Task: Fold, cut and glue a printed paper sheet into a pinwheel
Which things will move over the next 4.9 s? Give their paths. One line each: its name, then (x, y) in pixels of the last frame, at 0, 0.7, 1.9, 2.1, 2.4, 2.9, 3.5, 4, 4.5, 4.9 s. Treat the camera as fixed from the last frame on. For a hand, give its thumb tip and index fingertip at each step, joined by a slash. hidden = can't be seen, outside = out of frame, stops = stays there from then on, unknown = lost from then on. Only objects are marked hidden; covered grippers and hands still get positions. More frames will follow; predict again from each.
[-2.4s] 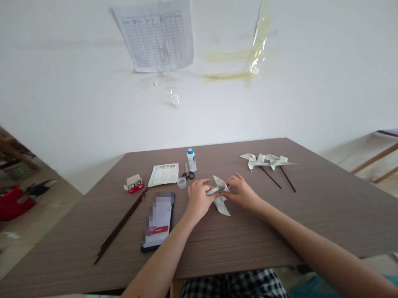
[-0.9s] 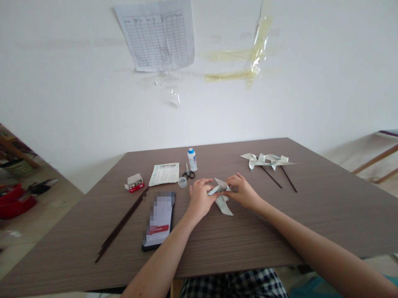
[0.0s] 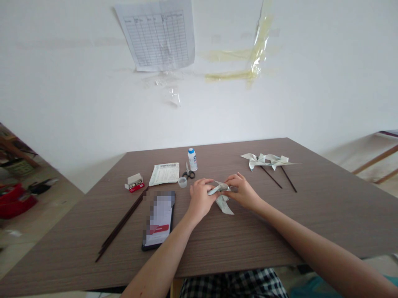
folded paper pinwheel: (221, 193) (222, 191) (223, 190) (223, 192) (223, 193) (225, 192) (226, 185) (229, 182) stops
right hand: (220, 193)/(221, 191) (220, 192)/(222, 191) (224, 191)/(220, 182) (224, 190)/(220, 180) (226, 194)/(222, 179) (232, 199)/(223, 182) (237, 187)/(230, 179) (238, 182)/(232, 174) (245, 190)/(240, 182) (245, 188)/(241, 182)

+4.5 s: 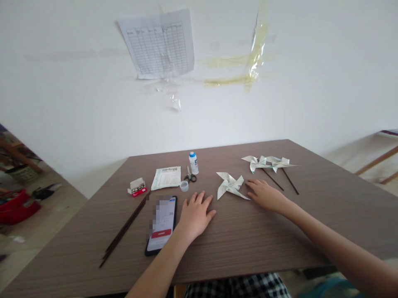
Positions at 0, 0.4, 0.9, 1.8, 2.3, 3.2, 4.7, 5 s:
thin dark brown stick: hidden hidden hidden (134, 210) (162, 202) (202, 211) (200, 213) (202, 215)
left hand: (212, 211)/(213, 198) (191, 205)/(196, 197) (137, 202)/(139, 203) (135, 200)/(137, 206) (163, 197)/(167, 201) (201, 208)/(203, 207) (193, 214)/(206, 206) (197, 214)/(208, 204)

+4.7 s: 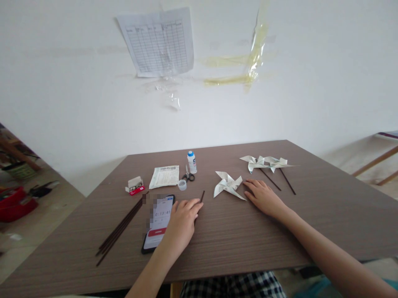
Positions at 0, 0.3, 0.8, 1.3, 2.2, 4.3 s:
thin dark brown stick: (198, 212) (200, 214) (207, 209) (207, 209) (207, 209) (211, 207)
left hand: (190, 213)/(204, 205) (195, 213)/(206, 203) (202, 208)/(207, 198) (202, 209)/(207, 198) (202, 209)/(208, 198) (203, 211)/(212, 205)
right hand: (245, 192)/(240, 184) (245, 191)/(240, 184) (245, 191)/(240, 184) (239, 178)/(235, 173) (229, 187)/(231, 184) unknown

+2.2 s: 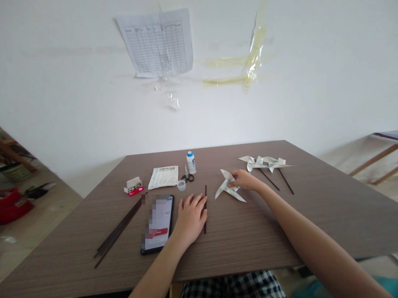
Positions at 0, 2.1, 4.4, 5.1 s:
left hand: (201, 209)/(207, 199) (203, 211)/(211, 205) (205, 210)/(215, 205) (205, 209)/(216, 205)

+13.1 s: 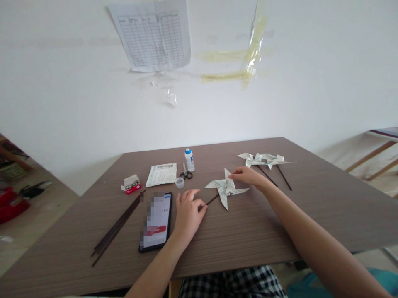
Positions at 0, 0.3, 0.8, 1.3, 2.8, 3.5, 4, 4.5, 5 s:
folded paper pinwheel: (226, 186) (226, 187) (221, 174) (217, 162) (217, 163) (214, 164) (231, 157) (234, 163) (241, 161)
thin dark brown stick: (210, 201) (210, 200) (207, 189) (208, 183) (231, 182) (229, 182) (243, 175) (247, 177) (255, 172)
left hand: (201, 206)/(206, 211) (200, 205)/(205, 210) (197, 195)/(200, 198) (203, 186)/(205, 189) (210, 185)/(213, 187) (212, 182)/(214, 188) (213, 193)/(214, 184) (213, 195)/(211, 187) (213, 196)/(210, 185)
right hand: (226, 177)/(231, 180) (226, 176)/(233, 179) (235, 164)/(236, 172) (212, 186)/(212, 188) (226, 181)/(227, 183) (226, 181)/(227, 183) (241, 174)/(239, 175) (250, 176)/(247, 176) (254, 172)/(249, 174)

